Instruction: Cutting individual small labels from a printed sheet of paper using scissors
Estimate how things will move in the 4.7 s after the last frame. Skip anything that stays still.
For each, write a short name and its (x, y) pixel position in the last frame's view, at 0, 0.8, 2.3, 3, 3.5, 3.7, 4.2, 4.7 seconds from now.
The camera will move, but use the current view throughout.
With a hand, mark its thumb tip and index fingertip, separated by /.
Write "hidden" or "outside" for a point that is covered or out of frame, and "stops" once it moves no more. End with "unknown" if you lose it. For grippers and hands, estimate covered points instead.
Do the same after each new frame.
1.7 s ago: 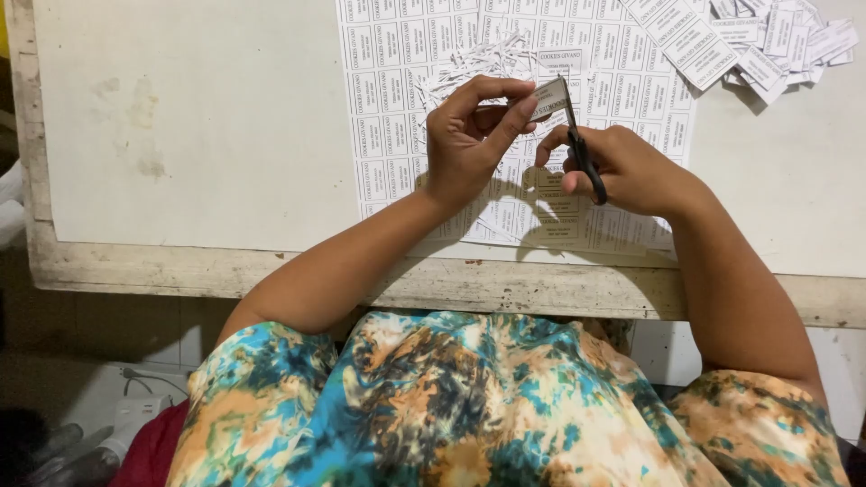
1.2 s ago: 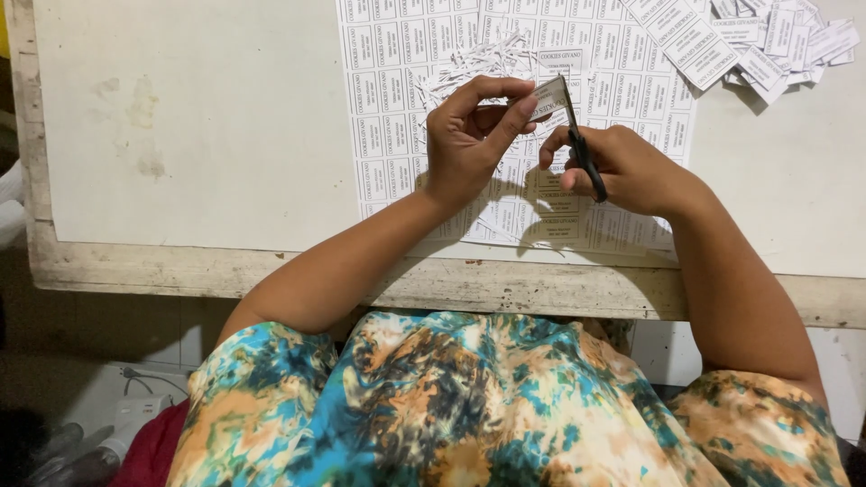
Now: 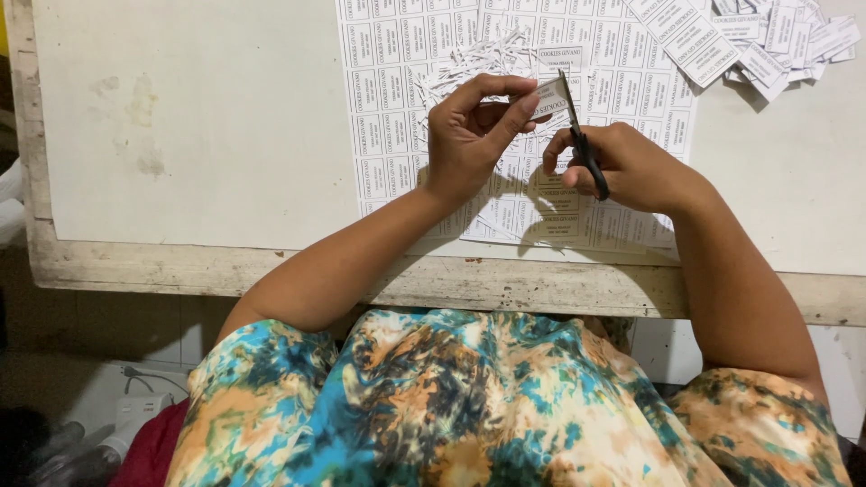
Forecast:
black-handled scissors: (578, 137) (633, 104) (569, 150) (569, 149) (568, 146) stops
small printed paper label: (549, 97) (559, 128) (540, 85) (541, 87) (539, 85) (539, 86) (537, 84) (542, 91)
left hand: (527, 106)/(531, 90) (552, 126)/(553, 99) (535, 119)/(533, 89) (536, 122)/(534, 91) (535, 118)/(534, 91) (533, 118)/(532, 91) (534, 119)/(531, 91) (538, 123)/(537, 95)
right hand: (555, 182)/(552, 168) (569, 128)/(575, 124) (544, 197)/(534, 165) (545, 197)/(535, 167) (545, 192)/(535, 170) (544, 191)/(537, 170) (540, 185)/(539, 172) (540, 183)/(539, 170)

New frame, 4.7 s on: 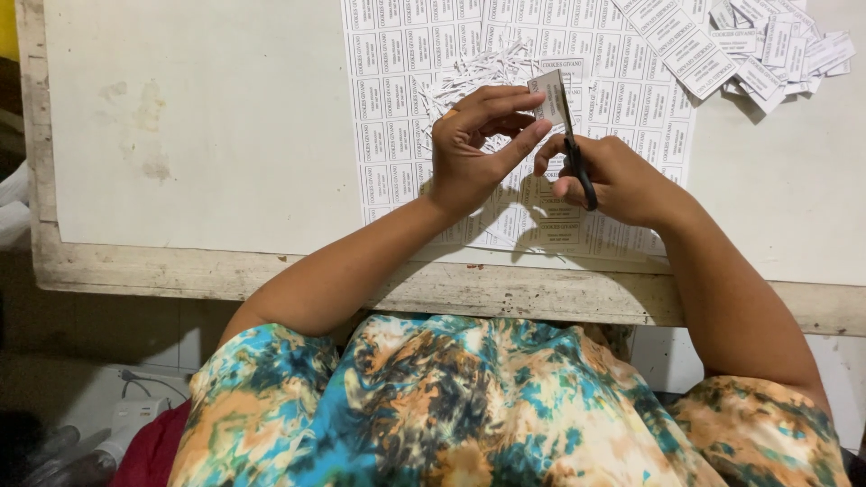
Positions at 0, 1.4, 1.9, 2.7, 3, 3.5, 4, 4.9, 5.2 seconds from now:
black-handled scissors: (572, 146) (576, 144) (576, 145) (825, 61) (792, 57) (590, 131) stops
small printed paper label: (547, 99) (554, 109) (556, 110) (777, 17) (759, 33) (726, 62) stops
left hand: (542, 130)/(542, 103) (547, 141)/(551, 112) (548, 140)/(551, 114) (559, 158)/(565, 107) (555, 161)/(552, 99) (542, 148)/(547, 121) (549, 159)/(537, 129) (540, 168)/(536, 138) (544, 168)/(539, 143)
right hand: (544, 188)/(543, 176) (547, 184)/(545, 166) (545, 184)/(547, 169) (805, 18)/(794, 31) (726, 26)/(752, 15) (583, 143)/(576, 110) (574, 148)/(582, 120) (607, 161)/(586, 119) (588, 163)/(583, 125)

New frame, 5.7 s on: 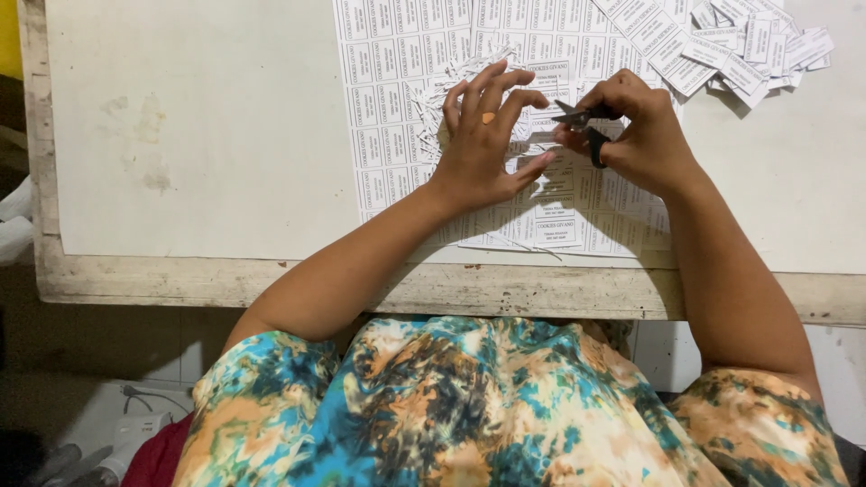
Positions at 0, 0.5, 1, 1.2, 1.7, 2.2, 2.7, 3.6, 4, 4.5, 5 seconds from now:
black-handled scissors: (585, 119) (614, 119) (558, 154) (559, 152) (561, 151) (561, 148) (562, 147) (563, 145) (564, 142) stops
small printed paper label: (544, 141) (541, 116) (524, 88) (527, 92) (530, 93) (530, 94) (531, 94) (529, 93) (536, 99) (542, 104) (544, 111)
left hand: (551, 159)/(539, 111) (531, 131)/(517, 116) (520, 121)/(516, 91) (522, 124)/(519, 93) (525, 124)/(523, 94) (525, 125)/(524, 96) (525, 126)/(523, 99) (524, 125)/(523, 96) (528, 131)/(527, 102) (533, 136)/(534, 107) (535, 142)/(538, 113)
right hand: (562, 141)/(576, 119) (567, 137)/(575, 112) (556, 201)/(519, 176) (550, 199)/(523, 172) (549, 200)/(521, 171) (549, 198)/(523, 169) (545, 197)/(525, 169) (540, 194)/(530, 171) (539, 188)/(531, 169) (542, 187)/(532, 168) (544, 181)/(537, 167)

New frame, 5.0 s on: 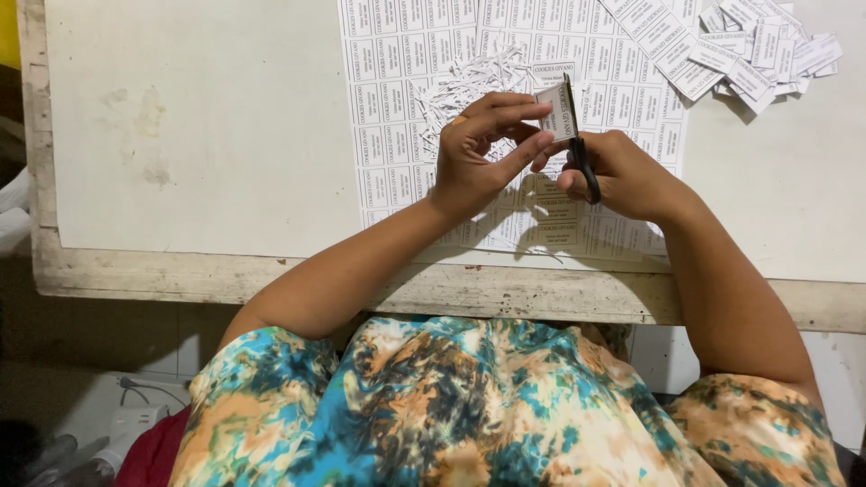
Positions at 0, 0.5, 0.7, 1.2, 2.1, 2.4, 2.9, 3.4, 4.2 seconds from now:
small printed paper label: (555, 112) (544, 102) (545, 103) (541, 102) (546, 105) stops
left hand: (544, 143)/(548, 114) (527, 125)/(528, 90) (524, 117)/(527, 94) (518, 111)/(527, 90) (524, 118)/(532, 95) (524, 116)/(532, 95) (524, 117)/(532, 95) (523, 114)/(531, 93) (528, 120)/(538, 101)

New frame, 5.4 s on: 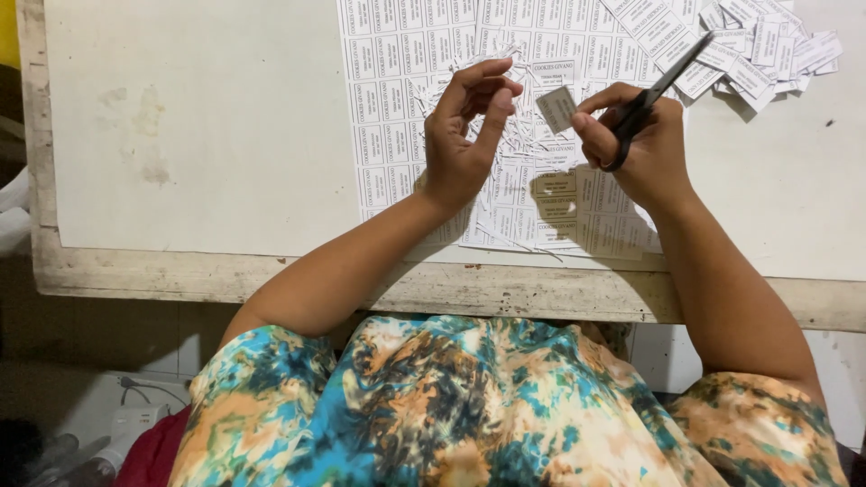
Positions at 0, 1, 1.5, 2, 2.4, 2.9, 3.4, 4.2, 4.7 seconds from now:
black-handled scissors: (647, 101) (563, 157) (566, 153) (567, 152) (567, 148) (570, 148) (572, 147) (574, 145) (578, 140)
small printed paper label: (558, 110) (528, 92) (535, 96) (536, 98) (537, 95) (543, 103) (546, 106) (552, 114) (538, 102)
left hand: (506, 102)/(507, 73) (523, 121)/(520, 89) (530, 127)/(527, 96) (531, 126)/(528, 97) (531, 124)/(528, 95) (535, 132)/(535, 103) (538, 133)/(538, 107) (543, 140)/(545, 112) (520, 122)/(531, 98)
right hand: (572, 118)/(575, 120) (542, 203)/(533, 178) (544, 203)/(535, 176) (546, 199)/(539, 179) (545, 195)/(542, 179) (546, 195)/(543, 176) (546, 192)/(545, 176) (546, 185)/(549, 175) (544, 181)/(549, 171)

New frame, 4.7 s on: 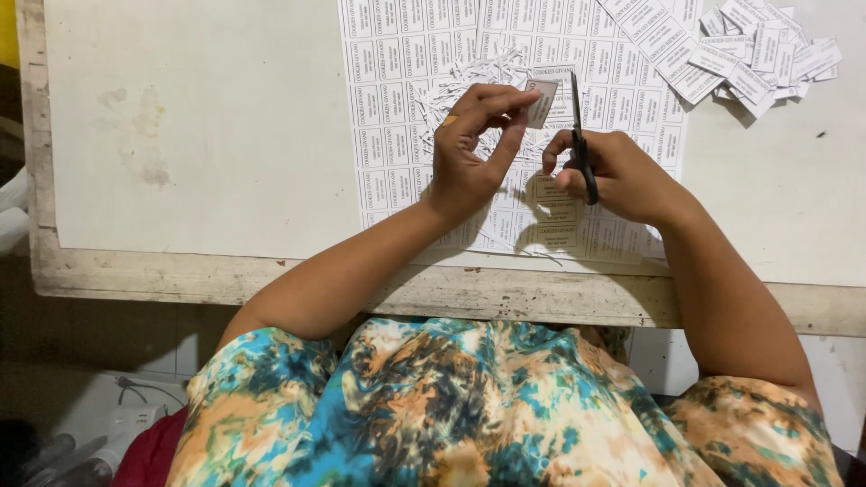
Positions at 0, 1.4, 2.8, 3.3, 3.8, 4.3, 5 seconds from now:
black-handled scissors: (579, 141) (567, 160) stops
right hand: (545, 182)/(550, 172) (550, 206)/(540, 183) (549, 204)/(543, 181) (547, 204)/(542, 179) (548, 202)/(542, 177) (557, 203)/(543, 177) (555, 202)/(544, 179)

